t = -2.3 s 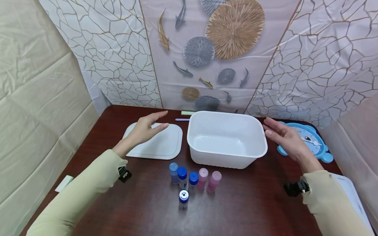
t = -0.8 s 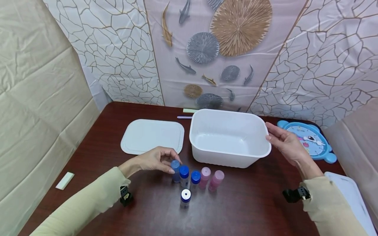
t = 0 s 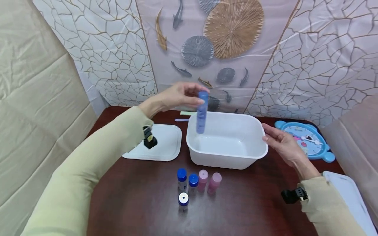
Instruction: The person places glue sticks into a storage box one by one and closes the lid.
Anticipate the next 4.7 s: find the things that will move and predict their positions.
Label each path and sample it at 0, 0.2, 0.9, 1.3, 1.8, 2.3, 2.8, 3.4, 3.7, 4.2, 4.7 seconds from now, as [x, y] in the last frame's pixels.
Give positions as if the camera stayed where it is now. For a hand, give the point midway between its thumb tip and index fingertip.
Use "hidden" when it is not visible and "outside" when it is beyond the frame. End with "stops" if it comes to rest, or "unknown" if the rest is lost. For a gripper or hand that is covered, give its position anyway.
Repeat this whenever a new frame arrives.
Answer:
light blue glue stick: [202, 112] [220, 111] [245, 127] [244, 134] stops
left hand: [208, 100] [226, 101] [254, 120] [252, 127] [251, 131] [254, 129] [248, 120] [195, 191] [193, 198] [192, 202] [192, 203]

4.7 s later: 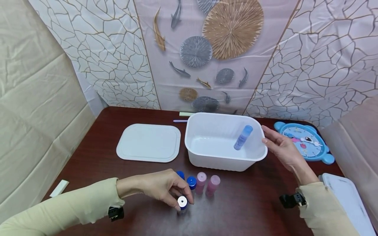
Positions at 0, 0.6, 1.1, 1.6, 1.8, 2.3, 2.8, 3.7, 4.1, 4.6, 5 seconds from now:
clear glue stick with dark blue cap: [182, 205] [197, 182] [232, 129] [243, 145] [244, 146] [244, 150] stops
clear glue stick with dark blue cap: [180, 176] [180, 176] [180, 176] [180, 176] [180, 176] [180, 176] [180, 176] [180, 176] [180, 176] [180, 176] [180, 184]
left hand: [190, 206] [203, 169] [240, 117] [255, 139] [255, 142] [254, 146] [256, 147] [230, 141] [189, 163] [185, 175] [185, 179]

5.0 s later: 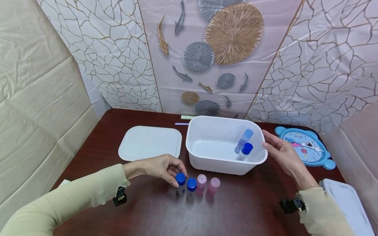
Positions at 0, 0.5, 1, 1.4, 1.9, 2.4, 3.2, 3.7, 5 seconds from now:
clear glue stick with dark blue cap: [181, 184] [179, 175] [206, 122] [227, 131] [229, 138] [229, 139] [231, 136] stops
clear glue stick with dark blue cap: [191, 189] [191, 189] [191, 189] [191, 189] [191, 189] [191, 189] [191, 189] [191, 189] [188, 180]
left hand: [186, 180] [186, 166] [211, 111] [233, 124] [236, 131] [236, 134] [221, 134] [197, 173] [194, 169]

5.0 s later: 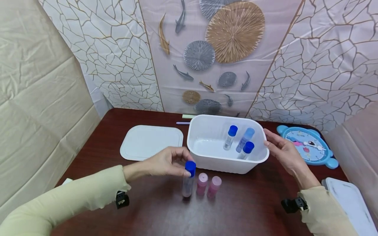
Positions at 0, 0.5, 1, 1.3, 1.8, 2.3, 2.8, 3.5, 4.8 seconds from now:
clear glue stick with dark blue cap: [189, 179] [212, 131] [230, 147] stops
pink glue stick: [202, 184] [202, 184] [202, 184] [202, 184] [202, 184] [202, 184] [202, 184] [203, 184] [210, 127]
left hand: [195, 168] [219, 119] [238, 143] [238, 146] [238, 147] [235, 140] [211, 166] [208, 179] [216, 115]

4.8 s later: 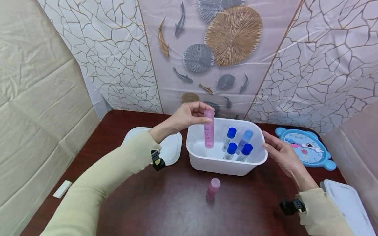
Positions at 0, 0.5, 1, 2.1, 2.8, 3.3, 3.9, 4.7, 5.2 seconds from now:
pink glue stick: [209, 129] [214, 136] [212, 137] stops
pink glue stick: [213, 189] [213, 189] [213, 189] [213, 189] [213, 189] [213, 189] [214, 189] [214, 188] [214, 141]
left hand: [215, 117] [220, 129] [221, 131] [219, 126] [222, 173] [223, 181] [222, 187] [222, 184] [221, 134]

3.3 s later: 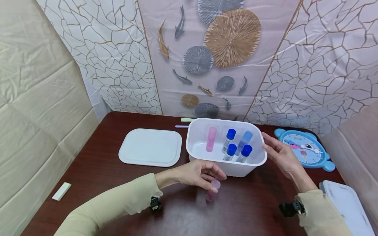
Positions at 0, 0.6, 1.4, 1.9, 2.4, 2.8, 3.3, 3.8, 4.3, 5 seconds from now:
pink glue stick: [213, 190] [213, 190] [214, 189] [214, 142] [211, 142] [212, 146] [212, 149] stops
left hand: [222, 182] [221, 188] [221, 186] [220, 135] [218, 137] [220, 144] [219, 149] [218, 151] [214, 137] [139, 125]

